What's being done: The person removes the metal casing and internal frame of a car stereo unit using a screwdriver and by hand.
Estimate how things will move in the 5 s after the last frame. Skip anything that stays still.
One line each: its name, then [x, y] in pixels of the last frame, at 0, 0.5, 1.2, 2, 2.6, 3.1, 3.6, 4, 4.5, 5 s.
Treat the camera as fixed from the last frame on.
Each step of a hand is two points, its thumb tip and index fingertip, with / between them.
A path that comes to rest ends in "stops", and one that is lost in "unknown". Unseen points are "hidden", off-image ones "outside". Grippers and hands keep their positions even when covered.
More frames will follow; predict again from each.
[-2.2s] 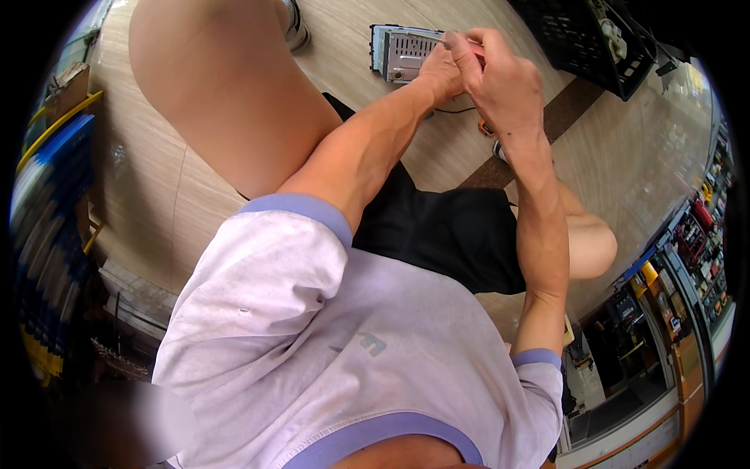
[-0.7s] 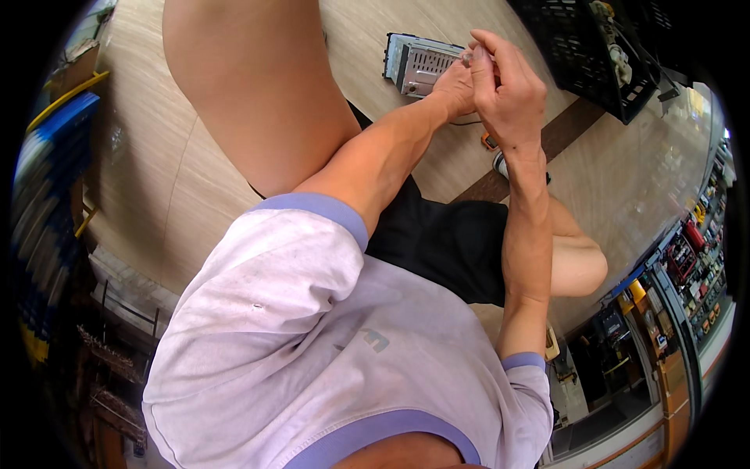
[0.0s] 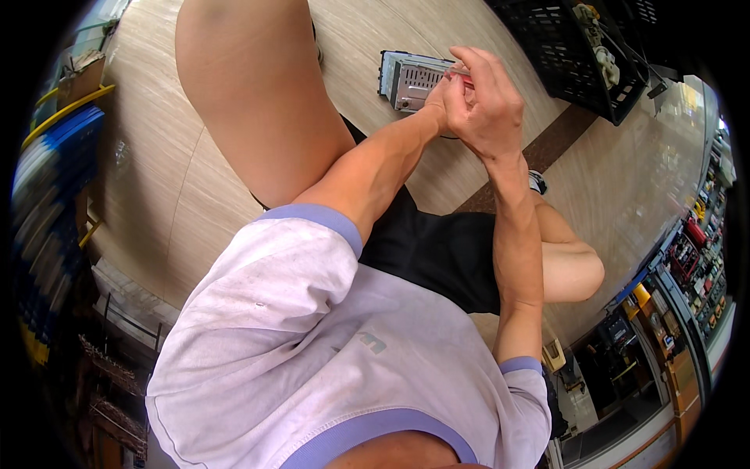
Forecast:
red-handled screwdriver: [466, 81] [471, 79] [470, 84] [486, 88] hidden hidden hidden hidden hidden [452, 115]
left hand: [483, 98]/[489, 83] [482, 98]/[490, 83] [483, 99]/[490, 82] [491, 100]/[499, 86] [481, 99]/[484, 89] [484, 98]/[481, 89] [483, 97]/[482, 90] [483, 96]/[483, 90] [481, 95]/[481, 89] [468, 90]/[469, 84]
right hand: [452, 68]/[457, 51] [458, 69]/[459, 49] [451, 69]/[455, 47] [468, 66]/[484, 42] [476, 28]/[472, 12] [416, 68]/[419, 54] [419, 69]/[425, 58] [419, 70]/[424, 60] [417, 73]/[421, 62] [396, 69]/[405, 62]

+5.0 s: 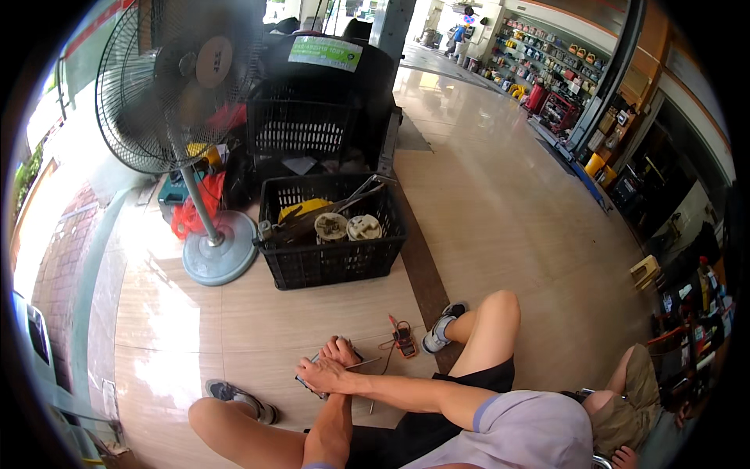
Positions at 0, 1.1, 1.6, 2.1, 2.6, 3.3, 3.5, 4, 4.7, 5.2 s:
car stereo unit: [321, 372] [330, 361] stops

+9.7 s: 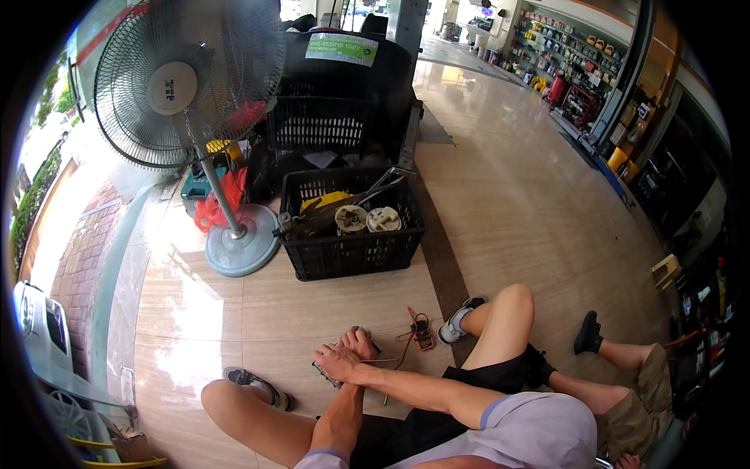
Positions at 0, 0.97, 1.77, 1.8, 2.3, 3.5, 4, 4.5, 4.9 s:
red-handled screwdriver: [370, 361] [370, 359] [395, 371] [396, 372] [408, 377] [409, 379] [411, 373] [400, 366] [396, 365]
left hand: [367, 334]/[363, 332] [366, 332]/[361, 329] [358, 331]/[350, 326] [359, 331]/[351, 326] [357, 333]/[352, 332] [353, 330]/[348, 329] [363, 327]/[355, 328] [365, 329]/[358, 330] [367, 327]/[360, 333]
right hand: [323, 365]/[321, 359] [321, 362]/[322, 358] [339, 320]/[337, 316] [352, 311]/[352, 307] [401, 349]/[400, 350] [404, 354]/[403, 356] [400, 344]/[398, 348] [364, 335]/[362, 328] [366, 338]/[363, 334]

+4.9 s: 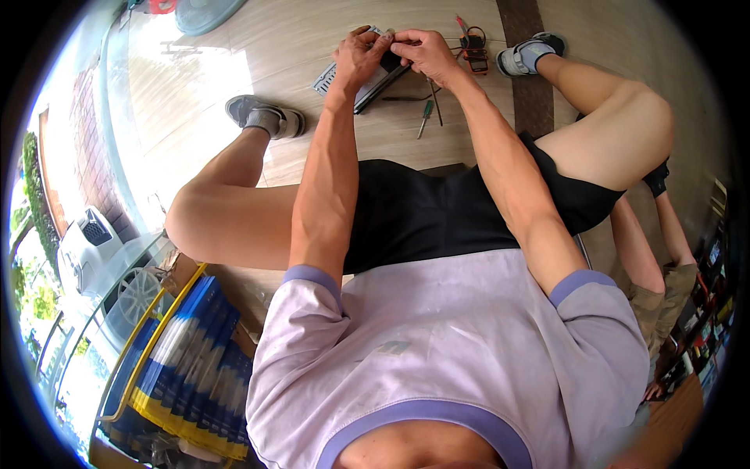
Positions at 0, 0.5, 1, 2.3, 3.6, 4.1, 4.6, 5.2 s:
car stereo unit: [363, 72] [368, 73] [373, 74] [378, 78] [351, 84] [357, 76] stops
red-handled screwdriver: [434, 91] [441, 95] [462, 110] [452, 115] stops
left hand: [392, 34]/[385, 42] [391, 36]/[384, 50] [391, 52]/[380, 40] [358, 58]/[355, 57] [350, 90]/[321, 83] [318, 83]/[309, 95] stops
right hand: [391, 48]/[388, 44] [390, 47]/[390, 42] [446, 70]/[445, 74] [436, 69]/[453, 70] [343, 32]/[362, 50] [352, 33]/[363, 41] [352, 57]/[365, 39] [357, 61]/[368, 42]

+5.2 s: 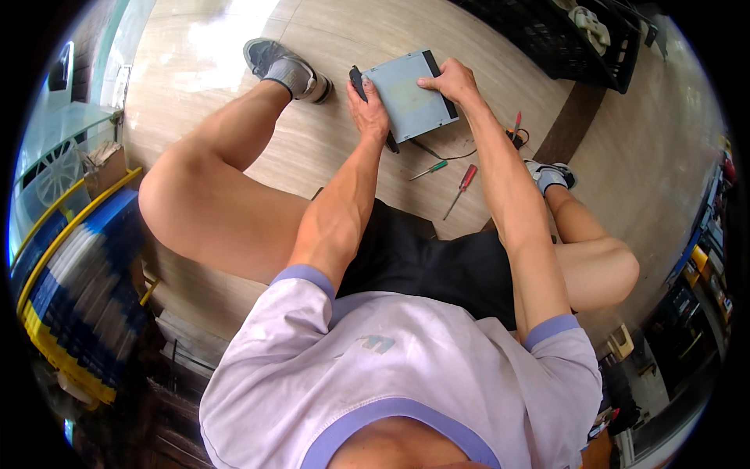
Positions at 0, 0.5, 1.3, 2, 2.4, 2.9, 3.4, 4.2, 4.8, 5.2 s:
car stereo unit: [405, 98] [445, 111] [427, 127] [426, 114] [430, 102] [419, 78] [398, 84] [420, 89] [420, 101] [415, 94]
flat metal stereo cover: [409, 96] [412, 104] [389, 105] [396, 101] [393, 97] [392, 93] [398, 84] [396, 115] [525, 132] [517, 133]
left hand: [367, 81]/[349, 84] [425, 93]/[429, 72] [419, 88]/[420, 72] [438, 70]/[426, 63] [420, 66]/[409, 66] [416, 60]/[403, 68] [410, 60]/[400, 63] [386, 26]/[369, 31] [395, 97]/[378, 93] [396, 106]/[375, 93]
right hand: [417, 86]/[437, 76] [443, 90]/[440, 89] [420, 100]/[430, 94] [417, 100]/[437, 87] [417, 97]/[436, 91] [401, 73]/[421, 71] [405, 70]/[425, 63] [404, 132]/[407, 126] [542, 142]/[545, 142] [537, 141]/[539, 140]

